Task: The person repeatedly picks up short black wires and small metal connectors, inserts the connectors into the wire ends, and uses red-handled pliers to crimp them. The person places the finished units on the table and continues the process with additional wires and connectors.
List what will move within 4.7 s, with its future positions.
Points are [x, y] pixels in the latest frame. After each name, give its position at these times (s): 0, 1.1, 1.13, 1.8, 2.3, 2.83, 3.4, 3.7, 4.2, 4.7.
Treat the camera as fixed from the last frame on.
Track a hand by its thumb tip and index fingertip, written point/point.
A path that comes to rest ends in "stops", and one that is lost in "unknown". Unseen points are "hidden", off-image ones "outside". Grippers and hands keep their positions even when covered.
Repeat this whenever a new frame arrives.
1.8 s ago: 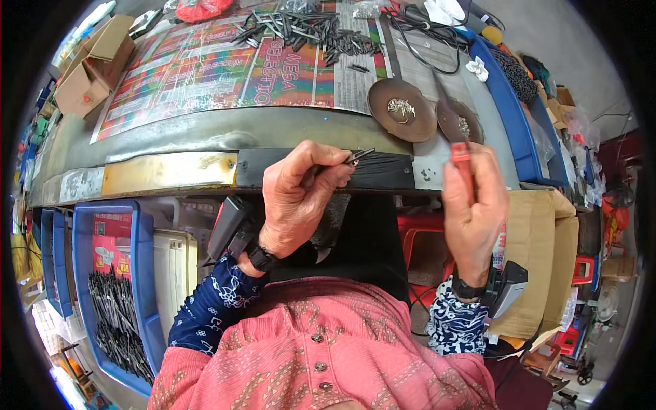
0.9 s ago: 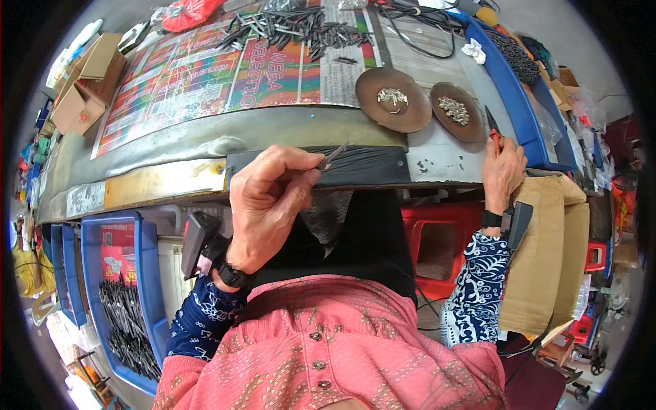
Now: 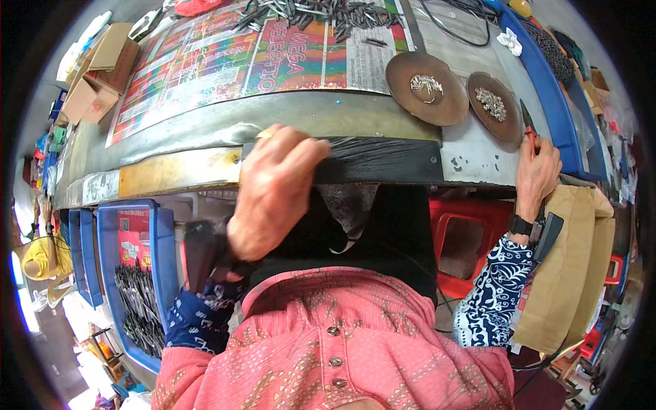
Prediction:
short black wire: hidden hidden hidden hidden hidden hidden hidden hidden [316, 50] [298, 37]
bunch of black wires: hidden hidden hidden hidden hidden [264, 21] [316, 58] [323, 61] stops
left hand: [309, 163]/[323, 151] [185, 116]/[184, 114] [184, 114]/[183, 112] [195, 96]/[197, 89] [243, 47]/[243, 43] [256, 34]/[265, 14] [305, 63]/[310, 51] [304, 60]/[319, 50] [298, 68]/[304, 49] [299, 50]/[294, 45]
right hand: [527, 138]/[537, 140] [507, 128]/[516, 122] [500, 127]/[510, 120] [433, 120]/[441, 96] [434, 116]/[441, 113] [442, 116]/[452, 113] [442, 118]/[451, 114] [445, 116]/[454, 113] [450, 115]/[457, 111] [452, 113]/[458, 108]

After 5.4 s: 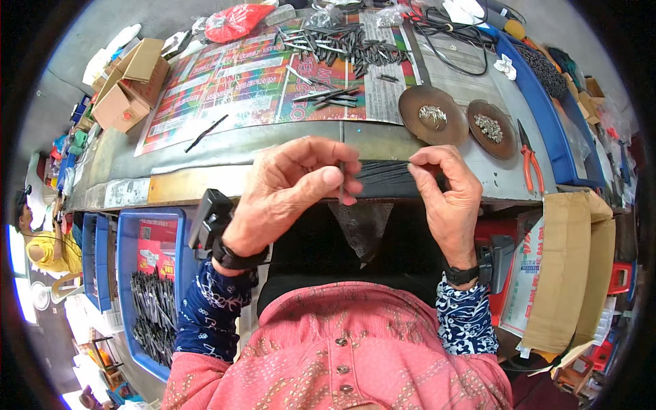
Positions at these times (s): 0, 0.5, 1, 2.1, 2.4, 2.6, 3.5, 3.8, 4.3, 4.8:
short black wire: [341, 180] [358, 192] [362, 198] [362, 200] [367, 206] [366, 205] [360, 192] [356, 187] [362, 187] [370, 187]
small metal connector pin: [409, 163] [371, 184] [373, 185] [369, 189] [373, 196] hidden hidden hidden hidden hidden
left hand: [336, 171]/[348, 158] [352, 211]/[359, 182] [352, 218]/[360, 191] [354, 219]/[362, 193] [358, 224]/[368, 204] [360, 221]/[368, 203] [355, 196]/[359, 192] [351, 196]/[353, 182] [354, 200]/[360, 187] [360, 198]/[368, 185]
right hand: [416, 167]/[417, 160] [385, 192]/[378, 183] [378, 193]/[380, 180] [375, 194]/[388, 171] [376, 199]/[376, 183] [376, 201]/[374, 191] [450, 145]/[455, 139] [488, 143]/[494, 134] [472, 142]/[485, 131] [484, 145]/[486, 137]

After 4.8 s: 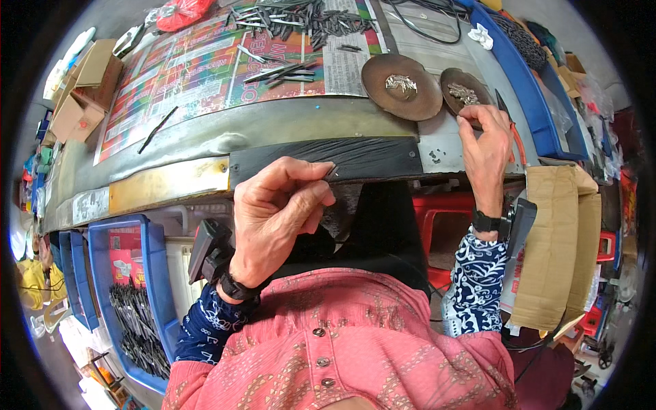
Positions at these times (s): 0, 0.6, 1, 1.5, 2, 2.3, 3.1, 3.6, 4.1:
short black wire: [331, 172] [329, 187] [326, 196] [328, 206] [320, 190] [317, 190] [319, 192] [305, 180] [290, 165]
small metal connector: [458, 116] [331, 193] [329, 196] [326, 193] [324, 191] [324, 191] [325, 193] [310, 179] [294, 165]
left hand: [320, 185]/[328, 170] [319, 196]/[325, 181] [320, 208]/[325, 191] [312, 214]/[320, 203] [312, 205]/[317, 188] [310, 206]/[315, 189] [307, 208]/[316, 193] [295, 192]/[300, 176] [282, 180]/[286, 165]
right hand: [459, 117]/[462, 108] [335, 197]/[340, 185] [334, 200]/[340, 191] [339, 204]/[356, 187] [326, 194]/[336, 183] [323, 191]/[332, 186] [303, 200]/[318, 149] [342, 110]/[357, 95] [365, 48]/[364, 46]

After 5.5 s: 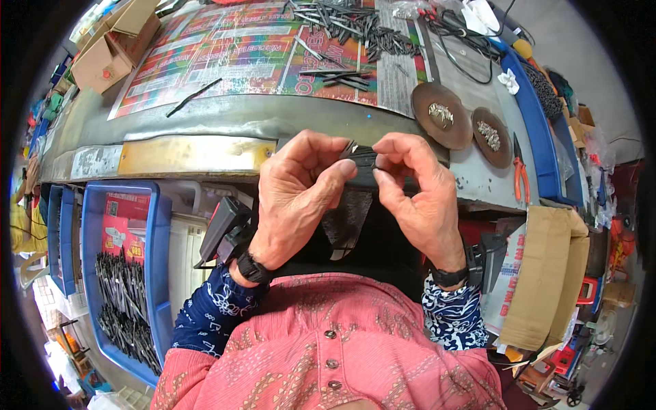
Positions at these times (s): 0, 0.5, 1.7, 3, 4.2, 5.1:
red-handled pliers: [519, 164] [519, 164] [519, 164] [519, 164] [516, 164] [543, 190]
short black wire: [346, 152] [358, 166] [366, 202] [369, 203] [385, 155] [396, 160]
small black tip piece: [373, 161] hidden [384, 198] [384, 200] [399, 146] [413, 155]
small metal connector: [354, 148] [364, 163] [370, 199] [373, 201] hidden hidden
left hand: [348, 164]/[343, 147] [360, 180]/[356, 162] [361, 211]/[357, 205] [363, 213]/[359, 210] [373, 168]/[377, 158] [389, 170]/[383, 161]
right hand: [382, 170]/[381, 146] [364, 194]/[375, 176] [390, 181]/[392, 182] [384, 178]/[394, 192] [508, 170]/[522, 167] [503, 197]/[516, 177]

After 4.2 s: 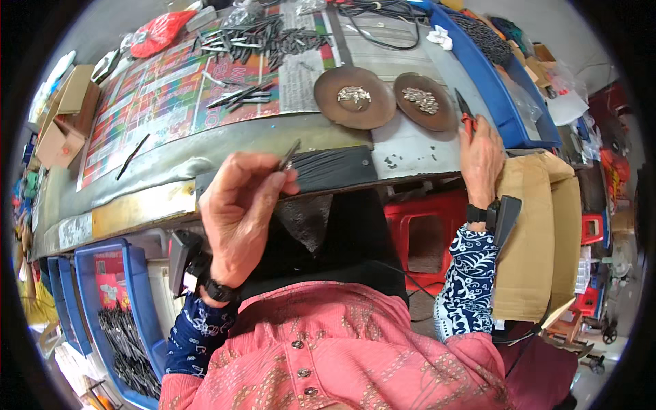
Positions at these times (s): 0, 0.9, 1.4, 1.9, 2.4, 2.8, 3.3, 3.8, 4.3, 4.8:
red-handled pliers: [468, 121] [441, 136] [317, 166] [461, 124] [469, 125] [463, 122] stops
short black wire: [286, 160] [281, 166] [288, 170] [277, 179] [230, 190] [278, 165] [216, 153] [175, 147] [148, 144] [143, 150]
small black tip piece: [295, 147] [281, 158] [291, 166] [279, 172] [234, 185] hidden hidden hidden [152, 137] [149, 139]
left hand: [278, 176]/[278, 166] [299, 173]/[289, 166] [296, 175]/[293, 170] [291, 180]/[292, 167] [232, 197]/[234, 188] [270, 183]/[273, 178] [256, 190]/[261, 182] [196, 155]/[197, 152] [145, 146]/[143, 146] [157, 150]/[157, 145]
right hand: [462, 129]/[477, 121] [404, 164]/[415, 133] [336, 181]/[337, 159] [457, 134]/[466, 140] [466, 130]/[477, 135] [460, 128]/[473, 128] [461, 128]/[473, 131] [461, 124]/[472, 130] [446, 123]/[456, 117] [357, 134]/[370, 104]

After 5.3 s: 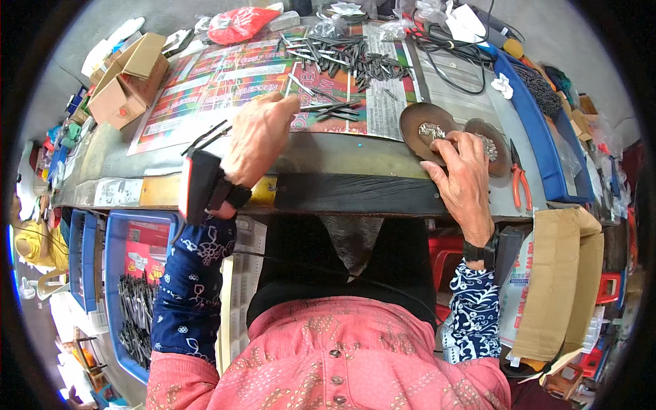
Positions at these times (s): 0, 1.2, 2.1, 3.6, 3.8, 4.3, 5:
short black wire: hidden [354, 140] [381, 216] [388, 212] [395, 197] [376, 188] [374, 199]
small metal connector pin: hidden [426, 176] [388, 205] hidden hidden hidden hidden
left hand: [290, 112]/[293, 108] [345, 152]/[346, 148] [378, 231]/[377, 212] [376, 216]/[386, 199] [375, 212]/[389, 196] [361, 201]/[374, 183] [360, 208]/[369, 195]
right hand: [426, 165]/[436, 144] [431, 178]/[434, 176] [395, 206]/[398, 201] [393, 210]/[393, 200] [413, 196]/[416, 190] [482, 161]/[495, 153] [472, 161]/[482, 151]

